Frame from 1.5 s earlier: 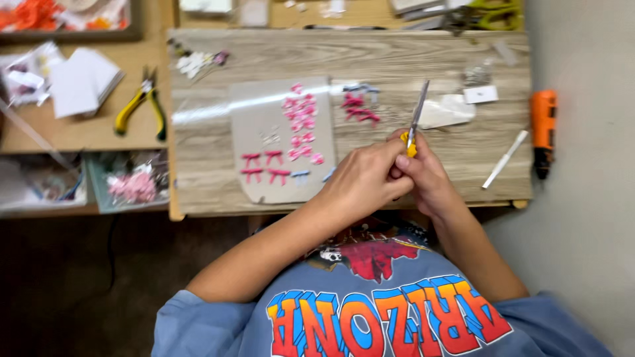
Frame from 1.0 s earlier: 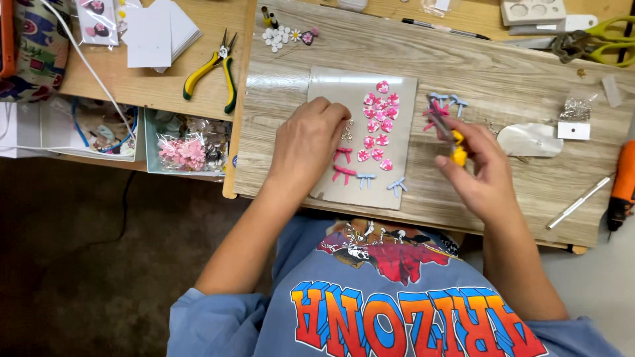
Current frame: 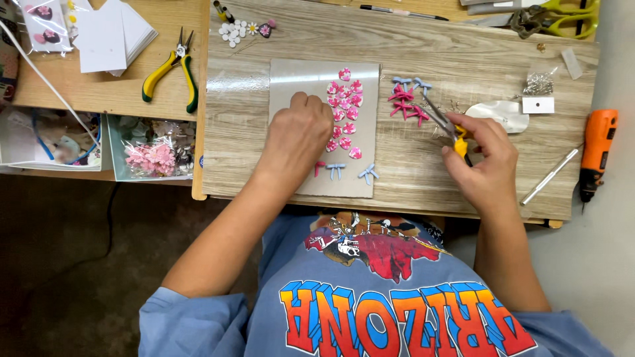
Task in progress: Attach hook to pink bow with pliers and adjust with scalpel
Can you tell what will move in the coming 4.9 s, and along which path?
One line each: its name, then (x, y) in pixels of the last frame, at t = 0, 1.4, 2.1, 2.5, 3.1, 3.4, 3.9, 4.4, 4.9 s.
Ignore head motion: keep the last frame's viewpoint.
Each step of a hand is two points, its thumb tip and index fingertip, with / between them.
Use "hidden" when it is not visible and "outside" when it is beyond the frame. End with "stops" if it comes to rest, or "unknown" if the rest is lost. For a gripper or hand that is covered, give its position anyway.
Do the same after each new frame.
yellow-handled needle-nose pliers: (458, 142) (443, 154) (454, 162) (472, 162) (494, 159) (499, 156) (502, 157) (489, 165) (477, 164)
left hand: (310, 119)/(317, 128) (390, 122)/(387, 120) (406, 128)/(403, 133) (422, 129)/(426, 131) (421, 120)/(423, 121) (436, 125)/(438, 124) (440, 133)/(444, 139) (450, 120)/(452, 117) (456, 118)/(462, 114)
right hand: (451, 148)/(452, 118) (426, 151)/(428, 138) (437, 160)/(436, 150) (456, 160)/(457, 147) (480, 162)/(486, 147) (483, 156)/(488, 142) (485, 157)/(489, 142) (485, 169)/(474, 157) (476, 173)/(460, 160)

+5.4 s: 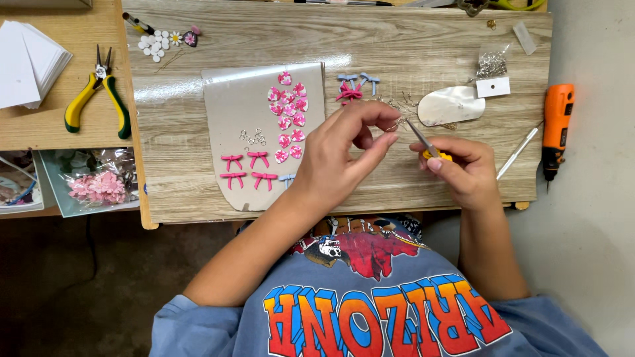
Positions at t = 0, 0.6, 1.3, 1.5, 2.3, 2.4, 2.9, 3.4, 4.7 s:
yellow-handled needle-nose pliers: (434, 153) (434, 154) (437, 154) (439, 154) (431, 166) (428, 168) (431, 170) (430, 170) (423, 177)
pink bow: hidden hidden hidden (375, 123) (358, 110) (371, 115) (387, 133) (384, 140) (379, 159)
silver earring hook: (399, 123) (401, 124) hidden hidden (388, 149) (383, 151) (386, 155) (389, 155) (374, 172)
left hand: (396, 134)/(395, 115) (384, 135)/(393, 117) (364, 120)/(369, 114) (365, 119)/(367, 116) (363, 115)/(375, 95) (372, 121)/(384, 94) (384, 134)/(391, 124) (379, 135)/(393, 127) (379, 156)/(393, 149)
right hand: (431, 163)/(419, 147) (422, 158)/(418, 146) (424, 156)/(422, 145) (425, 157)/(423, 145) (417, 169)/(411, 161) (414, 172)/(408, 164) (418, 175)/(411, 167) (418, 173)/(411, 166) (421, 185)/(409, 179)

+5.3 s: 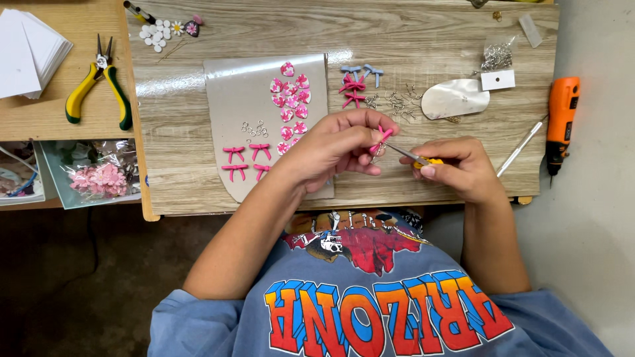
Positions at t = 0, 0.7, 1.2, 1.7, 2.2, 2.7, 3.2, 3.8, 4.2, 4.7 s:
pink bow: (381, 140) (378, 138) (374, 130) (371, 123) (373, 120) (374, 121) (376, 123) (361, 106) (373, 116) (374, 115)
silver earring hook: (378, 152) (376, 148) (369, 143) (369, 134) (373, 131) (373, 131) (375, 134) hidden hidden hidden
left hand: (381, 138)/(396, 129) (380, 135)/(393, 127) (373, 128)/(385, 118) (372, 121)/(385, 110) (373, 118)/(383, 104) (374, 119)/(383, 105) (375, 122)/(384, 109) (360, 109)/(370, 96) (371, 116)/(379, 110) (372, 117)/(376, 107)
right hand: (423, 172)/(411, 163) (424, 173)/(406, 167) (419, 169)/(400, 164) (418, 165)/(396, 155) (423, 166)/(402, 153) (423, 167)/(405, 149) (427, 166)/(405, 157) (433, 169)/(408, 160) (431, 169)/(409, 158) (432, 165)/(411, 153)

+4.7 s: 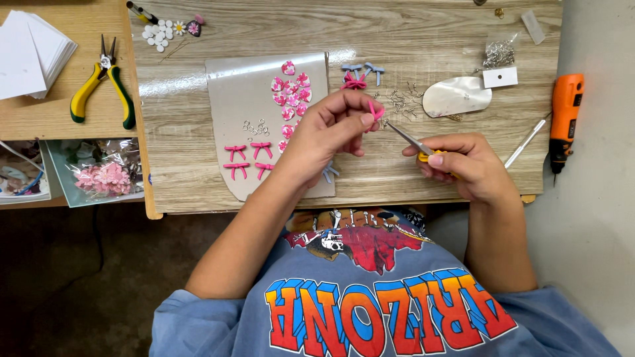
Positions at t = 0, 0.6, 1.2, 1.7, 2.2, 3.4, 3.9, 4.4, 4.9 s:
yellow-handled needle-nose pliers: (428, 154) (427, 152) (423, 157) (421, 159) (422, 160) (407, 151) (398, 148) stops
pink bow: (375, 113) (378, 126) (369, 124) (370, 128) (371, 128) (364, 108) stops
left hand: (373, 116)/(377, 106) (376, 126)/(379, 113) (365, 119)/(368, 112) (368, 120)/(373, 115) (370, 120)/(375, 116) (359, 109)/(368, 103) (356, 102)/(364, 93) (354, 101)/(363, 89) (362, 104)/(366, 96)
right hand: (433, 163)/(412, 152) (433, 160)/(412, 149) (427, 167)/(408, 154) (425, 168)/(405, 155) (427, 167)/(406, 159) (409, 155)/(393, 151) (399, 153)/(384, 146) (397, 149)/(383, 144) (401, 150)/(388, 144)

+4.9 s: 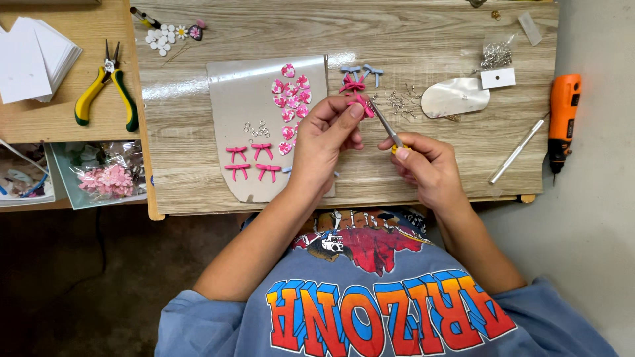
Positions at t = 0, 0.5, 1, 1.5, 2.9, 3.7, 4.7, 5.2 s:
yellow-handled needle-nose pliers: (399, 147) (396, 148) (410, 156) (414, 143) (417, 145) (408, 156) (416, 152) (409, 149)
pink bow: (362, 105) (362, 107) (362, 127) (345, 120) (349, 144) stops
silver earring hook: hidden hidden hidden hidden hidden (383, 160) (386, 151) (380, 144)
left hand: (360, 105)/(363, 98) (360, 108)/(362, 109) (358, 121)/(361, 114) (343, 117)/(344, 117) (350, 177)/(348, 168) (380, 163)/(372, 160) (381, 150)/(385, 142) (369, 143)/(375, 137)
right hand: (399, 151)/(387, 146) (396, 154)/(382, 150) (402, 159)/(390, 150) (406, 149)/(398, 142) (408, 155)/(402, 143) (386, 163)/(386, 145) (395, 151)/(396, 146) (389, 149)/(388, 141)

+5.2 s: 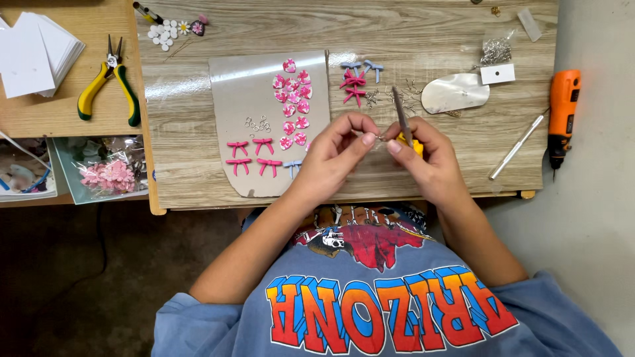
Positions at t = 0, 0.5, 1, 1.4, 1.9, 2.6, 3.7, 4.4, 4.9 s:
yellow-handled needle-nose pliers: (410, 143) (424, 145) (420, 150) (424, 151) (427, 153) (425, 155) (399, 176) (402, 173) (402, 168)
pink bow: (349, 139) (349, 139) (349, 139) (349, 139) (351, 143) (360, 133) (365, 137) (356, 133) (353, 138)
silver earring hook: (381, 138) (367, 128) (367, 136) (372, 135) (377, 135) (377, 138) (367, 154) (369, 148) (364, 145)
left hand: (370, 136)/(376, 131) (359, 126)/(361, 122) (360, 129)/(364, 126) (342, 134)/(347, 125) (347, 152)/(353, 132) (366, 152)/(366, 114) (356, 144)/(374, 119) (353, 149)/(368, 114) (346, 120)/(364, 135)
right hand: (390, 143)/(388, 135) (404, 141)/(408, 133) (395, 142)/(401, 134) (402, 143)/(405, 140) (404, 145)/(408, 142) (400, 148)/(404, 149) (373, 191)/(376, 190) (380, 184)/(381, 183) (378, 176)/(379, 173)

